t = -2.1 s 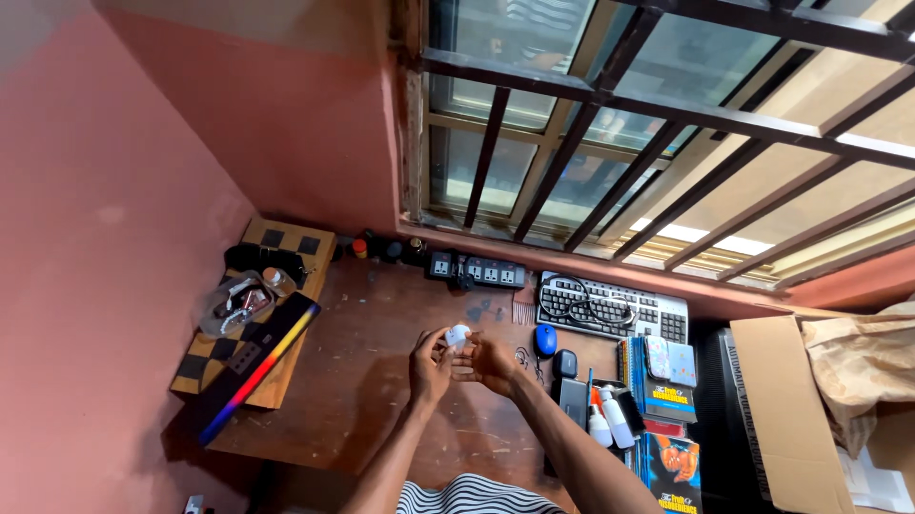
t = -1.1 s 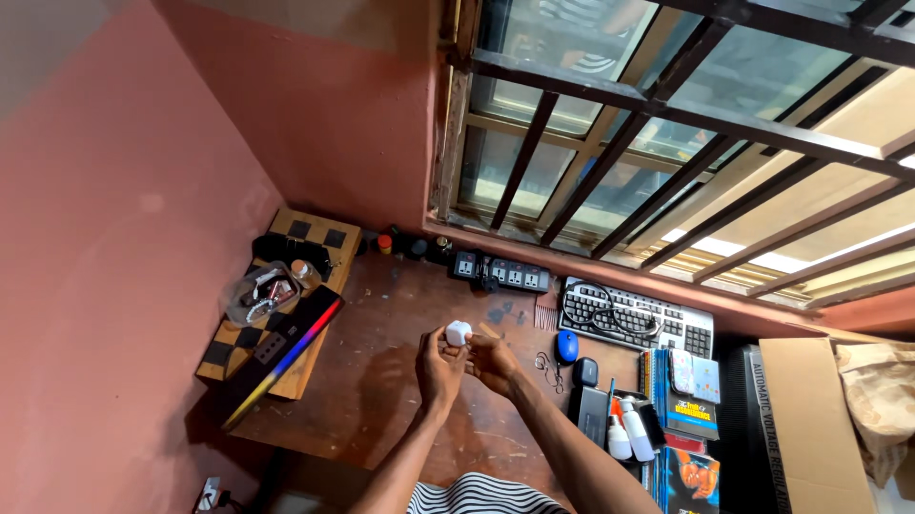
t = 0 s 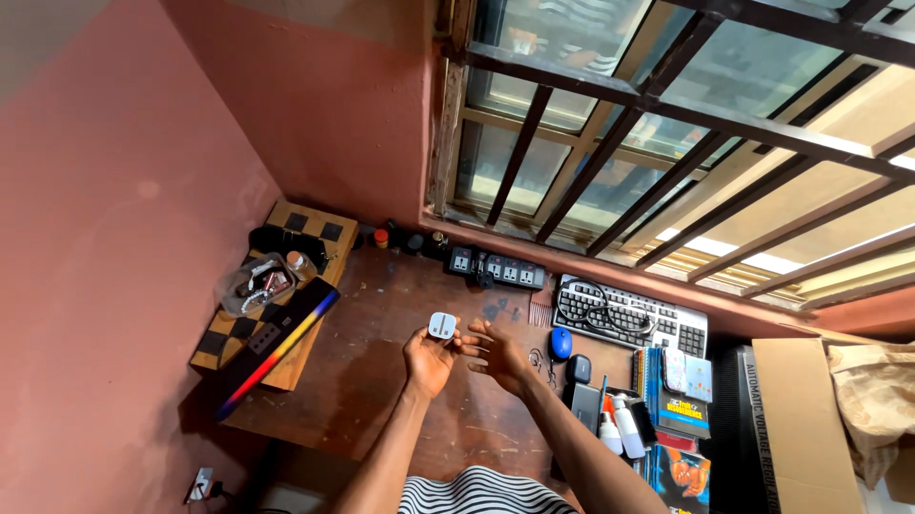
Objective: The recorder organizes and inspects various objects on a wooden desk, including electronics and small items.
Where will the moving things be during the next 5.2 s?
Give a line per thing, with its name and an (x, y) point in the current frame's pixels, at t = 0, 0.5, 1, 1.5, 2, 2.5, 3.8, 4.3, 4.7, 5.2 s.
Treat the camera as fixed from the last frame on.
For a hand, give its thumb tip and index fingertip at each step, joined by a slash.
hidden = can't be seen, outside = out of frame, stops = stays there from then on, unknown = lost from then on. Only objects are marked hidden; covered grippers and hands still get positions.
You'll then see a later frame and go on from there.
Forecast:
small white charger cube: (442, 326) (439, 325) (428, 315) (400, 289) (388, 263) (387, 253) stops
left hand: (428, 326)/(454, 321) (422, 326)/(446, 321) (422, 318)/(426, 312) (405, 294)/(394, 280) (395, 266)/(383, 256) (393, 256)/(384, 243) (437, 339)/(421, 324) (503, 358)/(494, 342) (508, 371)/(502, 354) (502, 379)/(496, 364)
right hand: (487, 321)/(468, 327) (486, 323)/(469, 328) (486, 323)/(470, 327) (489, 326)/(475, 329) (490, 337)/(479, 342) (491, 357)/(479, 359) (479, 348)/(472, 351) (548, 392)/(546, 389) (603, 371)/(610, 362) (588, 372)/(605, 361)

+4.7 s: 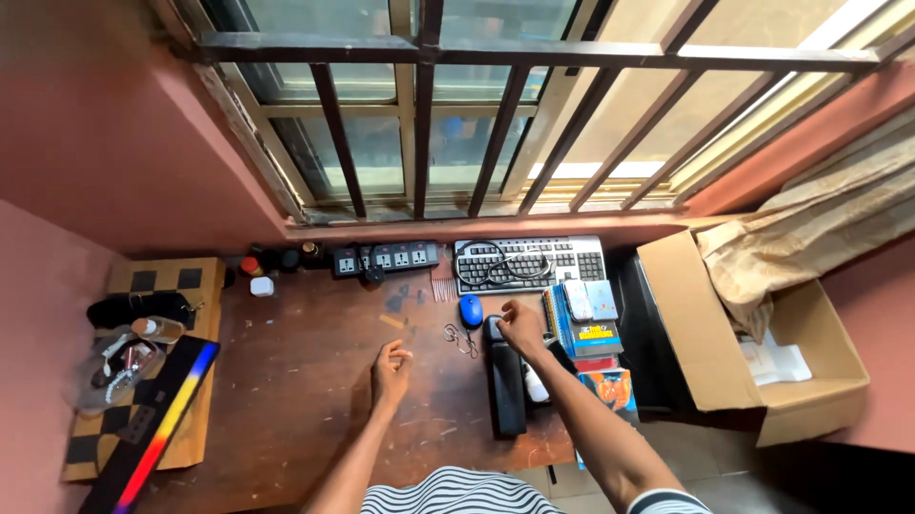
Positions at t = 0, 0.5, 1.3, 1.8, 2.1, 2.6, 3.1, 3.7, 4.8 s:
dark earbud case with key ring: (495, 328) (494, 320) (497, 312) (474, 312) (431, 324) (380, 324) (317, 300) (307, 281) (292, 284)
left hand: (410, 354)/(401, 340) (408, 364)/(399, 351) (415, 358)/(409, 346) (444, 350)/(434, 335) (431, 346)/(411, 332) (380, 338)/(370, 332) (303, 301)/(304, 299) (300, 277)/(289, 280) (295, 303)/(279, 298)
right hand: (498, 319)/(503, 308) (491, 324)/(505, 307) (494, 313)/(511, 301) (474, 310)/(489, 294) (427, 323)/(436, 312) (374, 320)/(393, 318) (356, 307)/(366, 313) (389, 330)/(394, 337) (380, 337)/(384, 344)

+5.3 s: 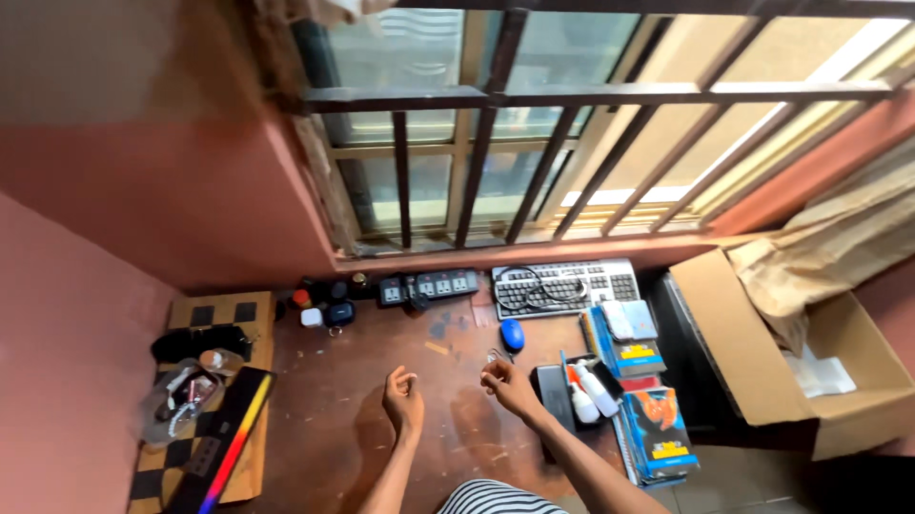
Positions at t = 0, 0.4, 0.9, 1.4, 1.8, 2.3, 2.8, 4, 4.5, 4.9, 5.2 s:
long black case: (555, 404) (555, 404) (555, 404) (564, 410) (564, 410) (546, 397) (544, 367) (529, 375) (524, 380) stops
black tray of white bottles: (592, 391) (592, 391) (592, 391) (592, 391) (592, 391) (592, 391) (592, 391) (595, 396) (592, 386) (583, 356) (580, 344)
left hand: (413, 374)/(402, 366) (492, 391)/(487, 383) (550, 406)/(538, 394) (601, 440)/(557, 407) (602, 435)/(559, 406) (581, 420)/(541, 395) (577, 386)/(540, 364) (565, 396)/(526, 373) (560, 400)/(523, 383) (558, 400)/(520, 380) (554, 398)/(515, 379)
right hand: (483, 372)/(483, 377) (559, 392)/(559, 392) (614, 395)/(615, 394) (634, 416)/(633, 413) (628, 426)/(628, 423) (609, 425)/(610, 430) (614, 428)/(614, 434) (604, 423)/(602, 422) (601, 418)/(600, 418) (588, 388)/(589, 386) (581, 373)/(586, 373)

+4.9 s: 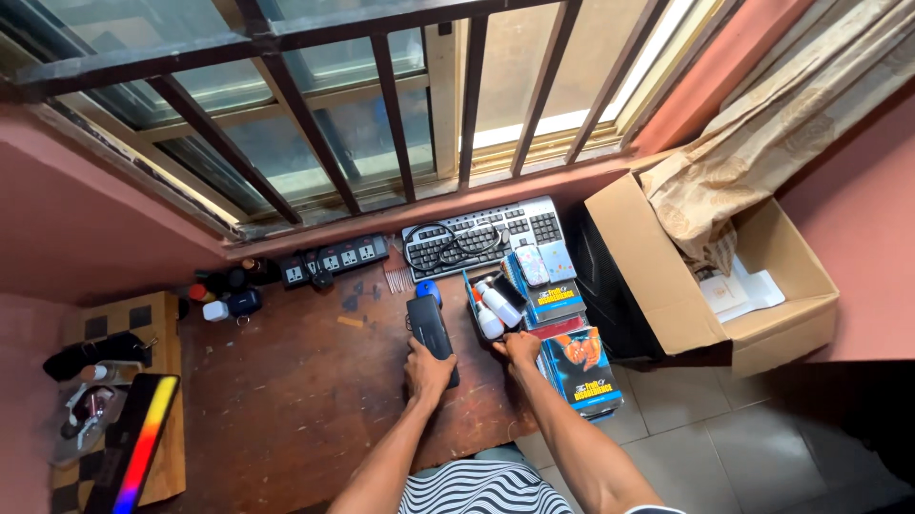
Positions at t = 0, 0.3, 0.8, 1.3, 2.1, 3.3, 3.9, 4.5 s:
long black case: (432, 340) (427, 338) (418, 337) (415, 340) (401, 339) (435, 319) (464, 309) (468, 311)
black tray of white bottles: (495, 304) (491, 292) (491, 290) (490, 289) (512, 290) stops
blue computer mouse: (427, 291) (427, 291) (427, 291) (427, 291) (427, 291) (462, 284) (502, 276) (511, 281)
left hand: (455, 356)/(415, 343) (450, 355)/(411, 342) (443, 355)/(403, 344) (439, 356)/(400, 347) (426, 355)/(385, 344) (456, 336)/(421, 323) (483, 323)/(451, 313) (492, 326)/(449, 310)
right hand: (504, 335)/(505, 332) (498, 320)/(502, 320) (496, 316)/(500, 318) (496, 313)/(499, 314) (453, 309)/(456, 313) (456, 297)/(476, 280) (493, 290)/(516, 275) (501, 295)/(525, 278)

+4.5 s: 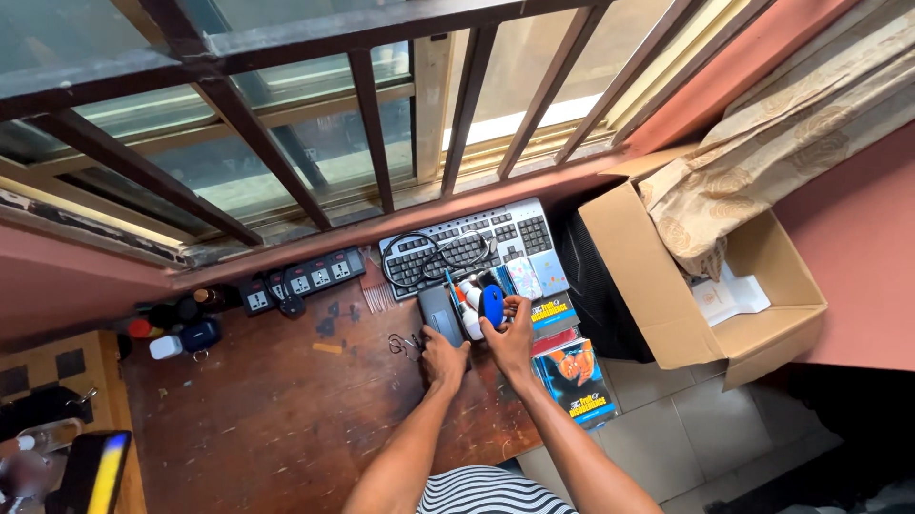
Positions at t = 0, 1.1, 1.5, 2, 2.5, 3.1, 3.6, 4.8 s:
blue computer mouse: (492, 304) (472, 318) (452, 308) (443, 310) (440, 318) (424, 297) stops
left hand: (469, 342)/(422, 326) (440, 350)/(423, 329) (409, 374)/(401, 358) (391, 385)/(383, 373) (376, 381)/(380, 398) (347, 388)/(345, 416) (359, 405)/(355, 408) (315, 424)/(312, 459)
right hand: (481, 319)/(506, 299) (464, 332)/(486, 310) (443, 323)/(461, 296) (436, 326)/(453, 297) (426, 327)/(447, 303) (400, 363)/(412, 340) (408, 377)/(415, 355) (355, 397)/(354, 388)

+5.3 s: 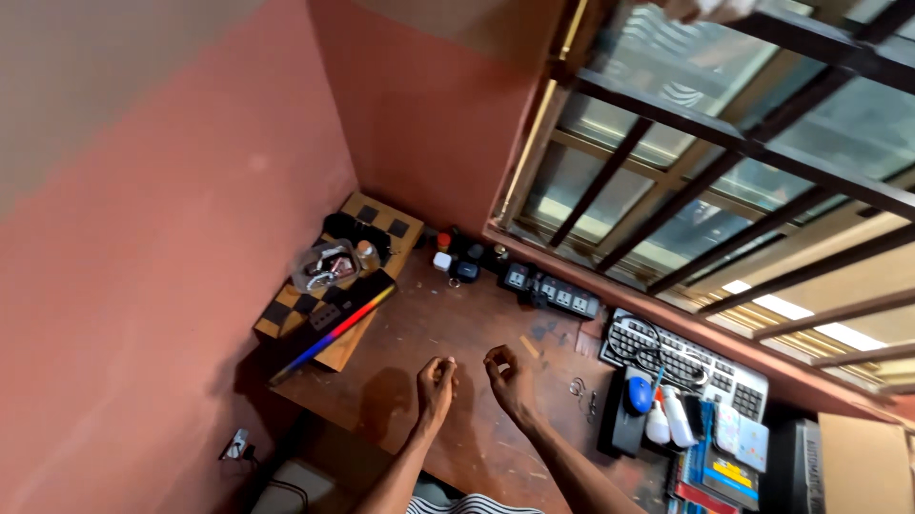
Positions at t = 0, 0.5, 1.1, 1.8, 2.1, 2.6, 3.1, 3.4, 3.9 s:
small glass perfume bottle: (366, 251) (366, 251) (366, 251) (371, 249) (380, 237) (453, 266) (497, 306) (497, 292) (492, 270)
left hand: (452, 358)/(455, 370) (400, 321)/(406, 318) (378, 301)/(385, 292) (386, 309)/(396, 304) (387, 309)/(400, 307) (424, 328)/(435, 328) (459, 348)/(468, 348) (459, 342)/(466, 344) (452, 319)/(458, 321)
right hand: (489, 360)/(489, 358) (425, 304)/(425, 303) (367, 251)/(374, 218) (365, 253)/(361, 231) (376, 240)/(378, 222) (447, 271)/(463, 255) (491, 311)/(507, 296) (491, 296)/(506, 284) (486, 272)/(502, 260)

